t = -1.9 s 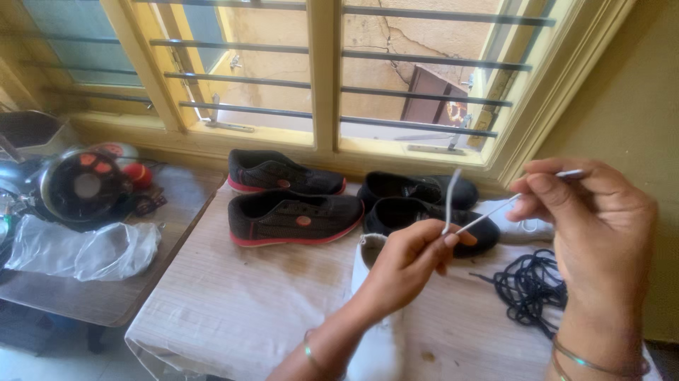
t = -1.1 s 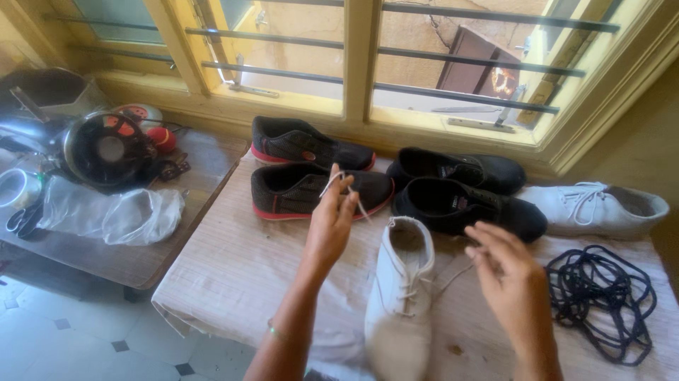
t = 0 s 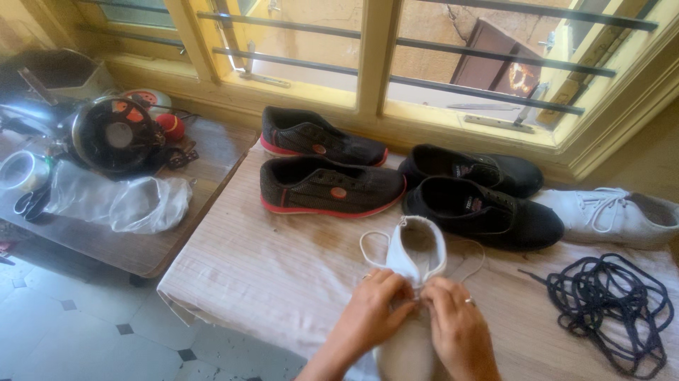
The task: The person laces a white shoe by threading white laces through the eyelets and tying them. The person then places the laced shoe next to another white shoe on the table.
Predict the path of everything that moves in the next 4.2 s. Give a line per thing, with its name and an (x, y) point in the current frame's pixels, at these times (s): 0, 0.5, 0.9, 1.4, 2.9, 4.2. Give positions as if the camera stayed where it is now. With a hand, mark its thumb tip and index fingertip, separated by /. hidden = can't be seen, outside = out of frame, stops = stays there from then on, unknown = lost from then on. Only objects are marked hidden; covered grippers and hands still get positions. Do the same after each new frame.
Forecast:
left hand: (412, 303)/(405, 295) (402, 292)/(394, 292) (404, 292)/(396, 291) (407, 297)/(400, 292) (410, 299)/(403, 294) (408, 289)/(402, 285)
right hand: (428, 302)/(428, 292) (427, 307)/(433, 299) (422, 319)/(423, 308) (428, 327)/(428, 307) (426, 311)/(430, 303) (429, 306)/(433, 290)

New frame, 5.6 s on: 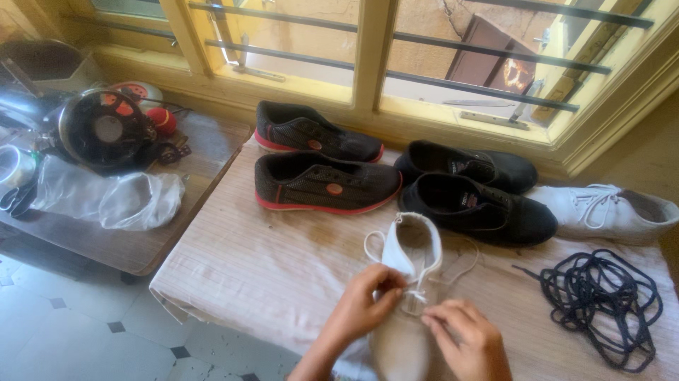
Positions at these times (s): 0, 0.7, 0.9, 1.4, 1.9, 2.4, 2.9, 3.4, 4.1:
white shoelace: (415, 293) (417, 290) (420, 285) (417, 285) (423, 286) (474, 254) (475, 246) (445, 247) (422, 279)
left hand: (398, 292)/(400, 285) (409, 286)/(405, 282) (411, 280)/(404, 275) (393, 269)/(394, 262) (406, 261)/(408, 254) (524, 190)/(541, 182) (529, 168)/(522, 146) (425, 201)/(423, 158) (410, 295)/(406, 288)
right hand: (428, 321)/(430, 313) (441, 306)/(445, 290) (441, 302)/(446, 275) (448, 300)/(447, 288) (483, 302)/(483, 301) (621, 195)/(598, 178) (589, 144)/(564, 142) (489, 197)/(488, 166) (426, 311)/(430, 296)

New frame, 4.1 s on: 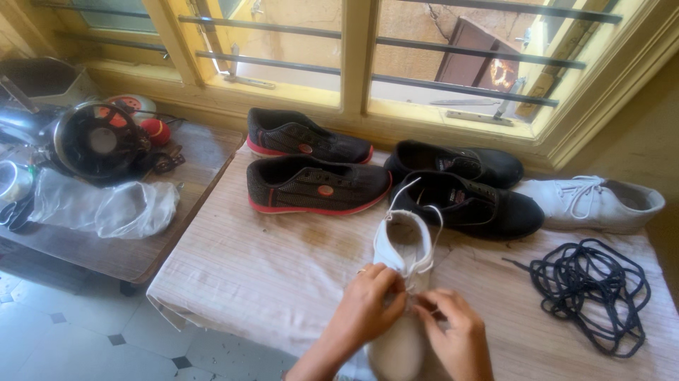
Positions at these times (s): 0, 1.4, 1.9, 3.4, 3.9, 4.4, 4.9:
right hand: (418, 308)/(421, 294) (417, 317)/(418, 310) (413, 326)/(413, 308) (414, 307)/(418, 297) (420, 312)/(420, 304) (433, 313)/(429, 316) (429, 314)/(427, 317)

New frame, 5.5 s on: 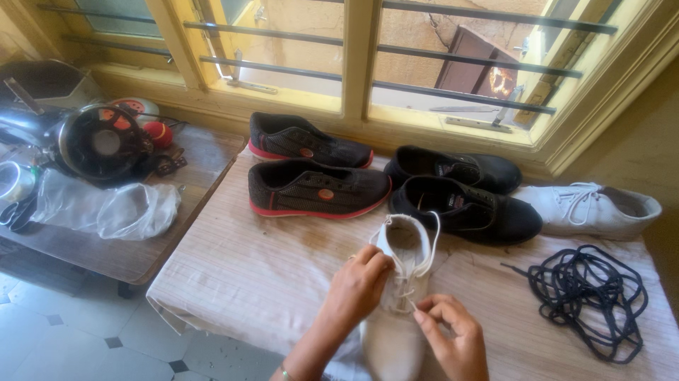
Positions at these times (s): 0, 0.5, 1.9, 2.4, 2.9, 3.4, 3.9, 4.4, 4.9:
white shoelace: (406, 284) (404, 282) (400, 277) (397, 279) (391, 275) (392, 281) (393, 291) (398, 260) (449, 224)
white shoe: (397, 300) (397, 300) (393, 298) (391, 298) (386, 294) (385, 297) (386, 301) (382, 308) (382, 308)
left hand: (386, 269)/(388, 263) (383, 239)/(387, 235) (378, 235)/(381, 236) (380, 230)/(382, 227) (371, 215)/(376, 215) (349, 234)/(350, 228) (372, 280)/(362, 272) (422, 186)/(422, 197) (444, 250)/(452, 236)
right hand: (420, 315)/(424, 329) (423, 316)/(427, 330) (398, 317)/(403, 314) (377, 360)/(373, 341) (377, 366)/(373, 345) (414, 325)/(412, 310) (419, 274)/(420, 249) (420, 220)/(416, 195) (477, 182)/(488, 156)

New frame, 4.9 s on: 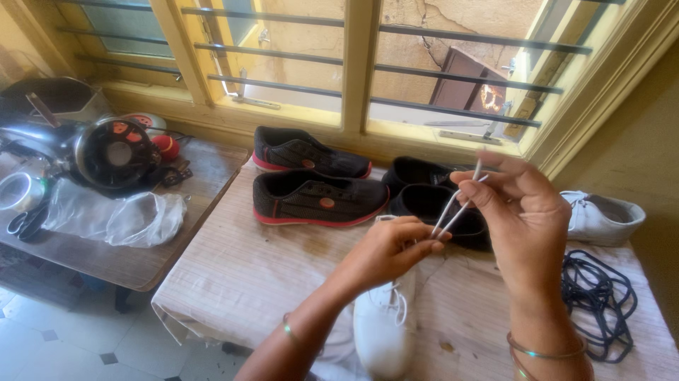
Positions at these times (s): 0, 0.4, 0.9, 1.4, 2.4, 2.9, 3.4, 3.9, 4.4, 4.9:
white shoelace: (442, 224) (429, 221) (390, 282) (389, 279) (387, 281) (387, 283) (386, 280) (385, 275) (387, 275) (389, 280)
white shoe: (384, 307) (384, 307) (384, 307) (381, 288) stops
left hand: (439, 249)/(446, 237) (431, 228)/(437, 225) (344, 200)/(357, 194) (377, 287)/(377, 274) (366, 266)/(364, 263) (379, 291)/(377, 280) (380, 299)/(373, 283) (380, 299)/(372, 275) (380, 300)/(372, 274) (380, 290)/(376, 284)
right hand: (466, 185)/(474, 162) (487, 175)/(486, 170) (445, 252)/(444, 240) (397, 304)/(404, 293) (437, 290)/(440, 288) (399, 295)/(399, 284) (396, 267)/(398, 262) (399, 272)/(397, 256) (403, 273)/(405, 265) (399, 314)/(397, 302)

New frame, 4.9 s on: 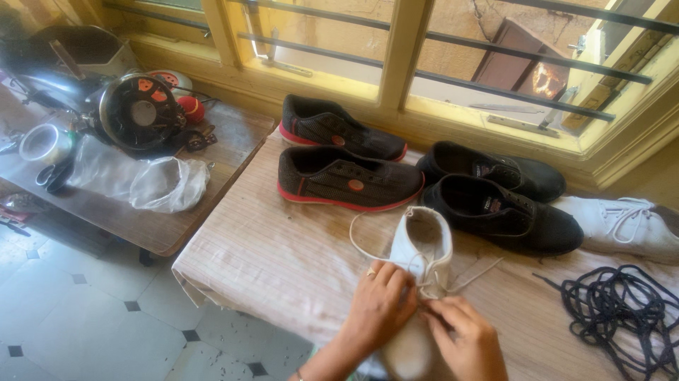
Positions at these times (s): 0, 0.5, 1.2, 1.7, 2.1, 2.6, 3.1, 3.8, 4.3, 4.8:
left hand: (412, 291)/(409, 285) (418, 327)/(406, 277) (418, 327)/(407, 287) (413, 328)/(408, 287) (417, 327)/(407, 281) (417, 324)/(406, 279) (413, 330)/(409, 278) (423, 338)/(407, 278) (424, 344)/(406, 282) (395, 289)/(400, 278)
right hand: (428, 318)/(427, 304) (427, 317)/(430, 312) (429, 338)/(428, 314) (424, 344)/(424, 339) (464, 315)/(459, 297) (438, 307)/(444, 302) (446, 309)/(448, 300) (444, 311)/(442, 299) (508, 235)/(500, 236) (439, 291)/(436, 277)

